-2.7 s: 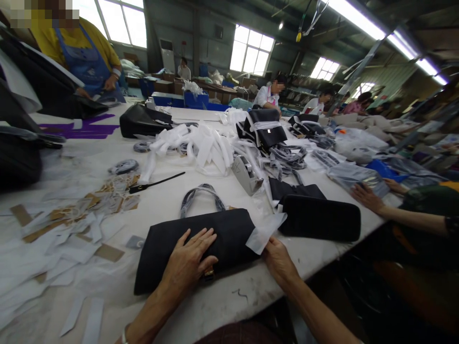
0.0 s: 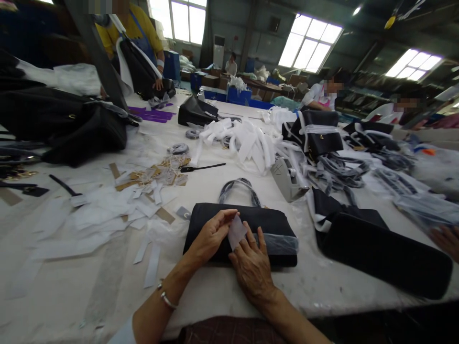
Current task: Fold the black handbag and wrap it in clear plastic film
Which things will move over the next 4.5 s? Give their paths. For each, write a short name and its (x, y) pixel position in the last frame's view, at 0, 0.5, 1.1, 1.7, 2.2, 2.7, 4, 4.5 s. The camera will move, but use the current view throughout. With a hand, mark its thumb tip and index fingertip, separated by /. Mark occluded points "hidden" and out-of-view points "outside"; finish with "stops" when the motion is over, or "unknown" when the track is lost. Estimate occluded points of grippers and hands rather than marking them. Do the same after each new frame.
clear plastic film strip: (257, 240) (255, 244) (250, 243) hidden hidden (253, 242) (252, 242) (244, 240)
left hand: (229, 225)/(238, 213) (212, 238)/(224, 242) (193, 233)/(200, 242) (179, 229)/(185, 221) unknown
right hand: (233, 250)/(227, 238) (230, 249)/(226, 229) (229, 262)/(222, 241) unknown

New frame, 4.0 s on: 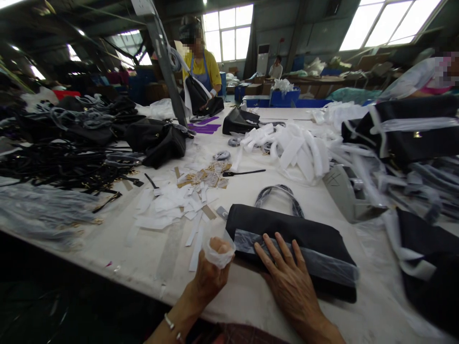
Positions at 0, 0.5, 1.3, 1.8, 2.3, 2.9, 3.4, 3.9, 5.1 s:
clear plastic film strip: (290, 256) (282, 252) (293, 256) (280, 254) (292, 266) (292, 257) (287, 249) (284, 249) (284, 249)
left hand: (229, 255)/(235, 257) (250, 254)/(262, 254) (261, 256)/(257, 255) (258, 244)/(259, 244) (268, 256)/(272, 247) (265, 244)/(260, 242) (266, 244)/(268, 237) (265, 228)/(265, 233) (253, 232)/(257, 233)

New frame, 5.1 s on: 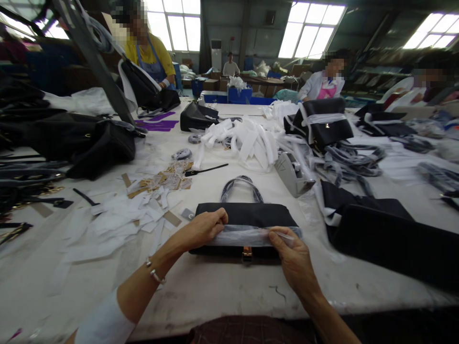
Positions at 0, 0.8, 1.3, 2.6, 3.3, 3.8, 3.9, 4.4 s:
clear plastic film strip: (248, 235) (246, 233) (245, 231) (235, 228) (235, 229) (241, 228) (241, 226) (236, 230)
left hand: (220, 227)/(224, 227) (217, 229)/(221, 229) (214, 222)/(220, 223) (271, 234)/(272, 226) (276, 241)/(276, 238) (270, 248)/(279, 238) (271, 249)/(279, 238) (272, 252)/(277, 239)
right hand: (271, 233)/(269, 231) (280, 228)/(283, 233) (276, 229)/(283, 236) (279, 230)/(283, 239) (283, 223)/(282, 230) (306, 228)/(303, 231) (299, 237)/(293, 232) (282, 252)/(280, 229)

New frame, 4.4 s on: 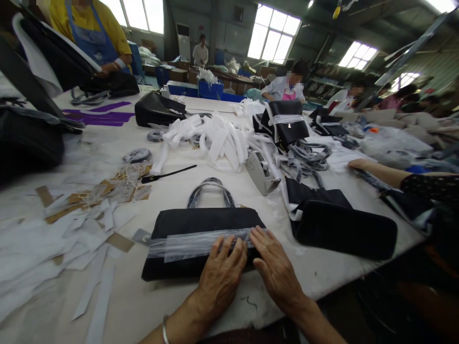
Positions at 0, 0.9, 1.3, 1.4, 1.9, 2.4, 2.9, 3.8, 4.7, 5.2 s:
right hand: (253, 262)/(250, 237) (269, 169)/(270, 172) (278, 172)/(278, 176) (279, 175)/(280, 180) unknown

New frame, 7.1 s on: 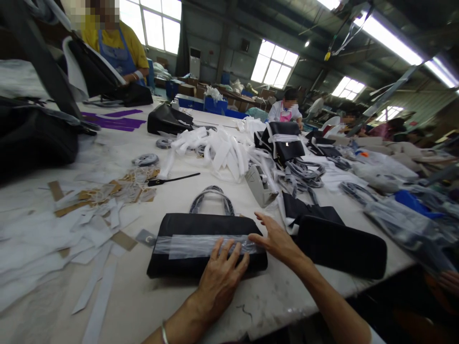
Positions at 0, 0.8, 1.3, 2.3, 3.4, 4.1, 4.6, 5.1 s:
black handbag: (208, 245) (213, 250) (216, 250) (212, 257) (210, 263) (208, 261) stops
clear plastic film strip: (207, 246) (212, 249) (216, 251) (212, 266) (210, 276) (207, 273) stops
left hand: (243, 267)/(250, 254) (185, 233)/(185, 225) (167, 226)/(164, 214) (205, 206)/(208, 203) (202, 207)/(200, 207) (202, 206)/(210, 200) (203, 205)/(211, 200) (206, 205)/(207, 198)
right hand: (250, 234)/(254, 213) (235, 226)/(235, 220) (247, 213)/(243, 218) (222, 202)/(216, 198) (218, 202)/(216, 205) (222, 204)/(213, 198) (218, 199)/(213, 200) (215, 201)/(215, 203)

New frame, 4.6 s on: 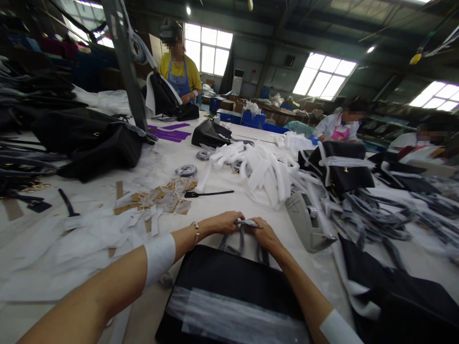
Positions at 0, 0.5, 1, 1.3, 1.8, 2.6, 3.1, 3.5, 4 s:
black handbag: (234, 299) (234, 303) (234, 300) (233, 300) (234, 301) (232, 306) (228, 302) (223, 281) (209, 264)
clear plastic film strip: (233, 317) (234, 321) (234, 318) (233, 317) (233, 317) (232, 319) (224, 314) (207, 297) hidden
left hand: (235, 230)/(244, 226) (239, 231)/(240, 222) (235, 225)/(237, 223) (233, 224)/(238, 225) (234, 224)/(237, 229) (239, 255)/(232, 248) (246, 263)/(238, 253) (230, 242)/(232, 225) (236, 240)/(224, 240)
right hand: (252, 227)/(245, 225) (249, 229)/(248, 230) (250, 230)/(248, 220) (253, 227)/(250, 227) (254, 229)/(247, 230) (249, 227)/(246, 226) (249, 227)/(246, 228) (246, 229)/(243, 228) (241, 231)/(240, 231)

